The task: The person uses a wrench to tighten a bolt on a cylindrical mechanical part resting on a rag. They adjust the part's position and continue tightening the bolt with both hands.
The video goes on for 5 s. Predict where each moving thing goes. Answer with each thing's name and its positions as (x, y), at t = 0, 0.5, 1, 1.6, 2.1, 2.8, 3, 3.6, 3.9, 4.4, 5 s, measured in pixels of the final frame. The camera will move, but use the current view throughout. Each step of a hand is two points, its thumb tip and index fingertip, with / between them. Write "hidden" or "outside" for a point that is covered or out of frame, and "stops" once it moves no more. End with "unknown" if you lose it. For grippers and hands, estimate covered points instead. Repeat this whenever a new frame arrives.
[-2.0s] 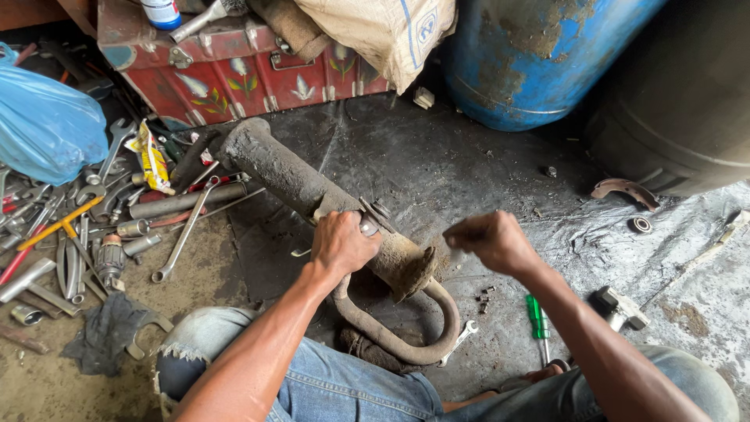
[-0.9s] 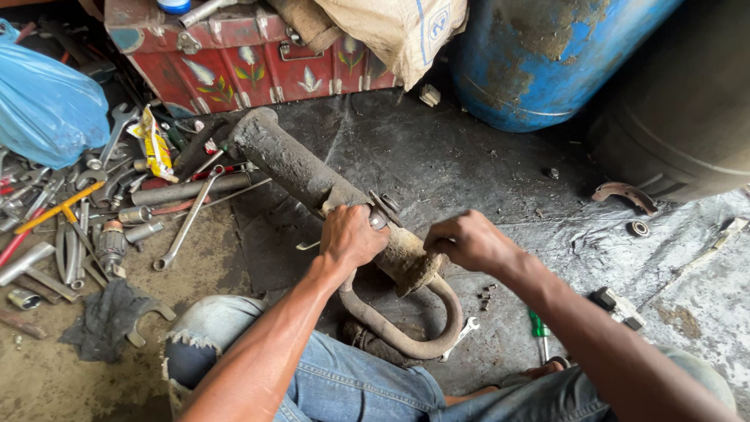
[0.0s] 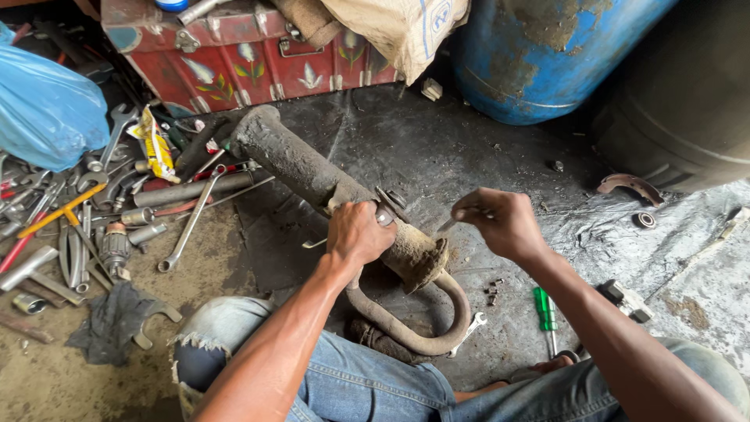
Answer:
small flat metal tool: (451, 223) (448, 228) (452, 225) (454, 226) (441, 243) (425, 246) (423, 248) (428, 253) (447, 252) (429, 263) (443, 248)
right hand: (465, 214)/(459, 213) (462, 217)/(449, 224) (472, 218)/(462, 217) (473, 215)/(460, 215) (449, 231)/(438, 235) (426, 229)/(421, 234) (416, 237)/(413, 236) (430, 242)/(425, 245) (452, 252)/(446, 252) (441, 263)/(424, 262) (442, 236)/(437, 243)

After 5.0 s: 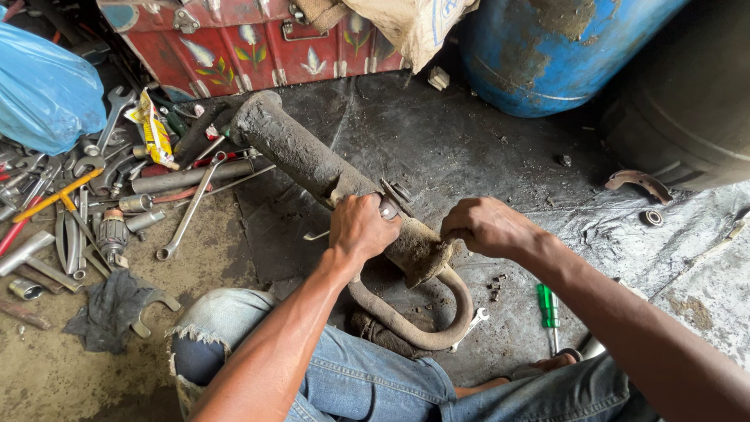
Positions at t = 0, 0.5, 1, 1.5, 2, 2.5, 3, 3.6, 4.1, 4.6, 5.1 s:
small flat metal tool: (449, 240) (451, 240) (431, 232) (431, 236) (455, 213) (442, 234) (467, 239) (450, 257) (471, 255) (453, 260) (491, 244)
right hand: (448, 228)/(443, 235) (475, 239)/(455, 238) (426, 223)/(422, 223) (418, 230)/(419, 233) (453, 222)/(454, 220) (460, 230)/(439, 235) (478, 238)/(476, 238) (469, 256)/(456, 255) (474, 257)/(468, 254) (455, 269)/(465, 280) (497, 226)/(486, 247)

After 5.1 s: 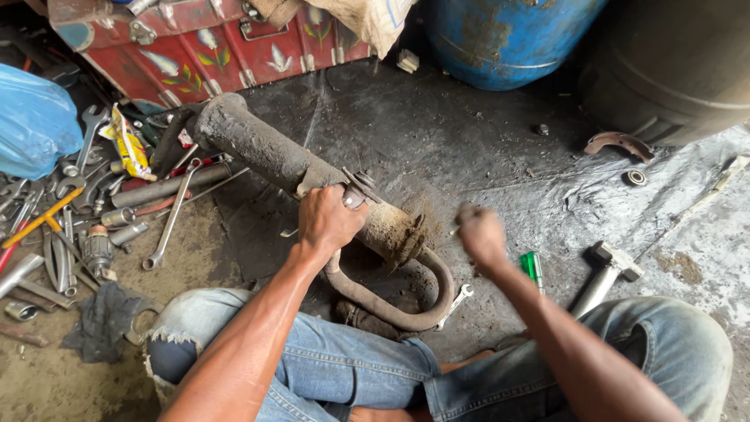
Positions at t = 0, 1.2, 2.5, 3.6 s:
small flat metal tool: (457, 226) (445, 229) (430, 239) (424, 235)
right hand: (461, 208)/(453, 230) (445, 229)/(435, 235) (441, 233)/(442, 256) (420, 245)/(427, 264)

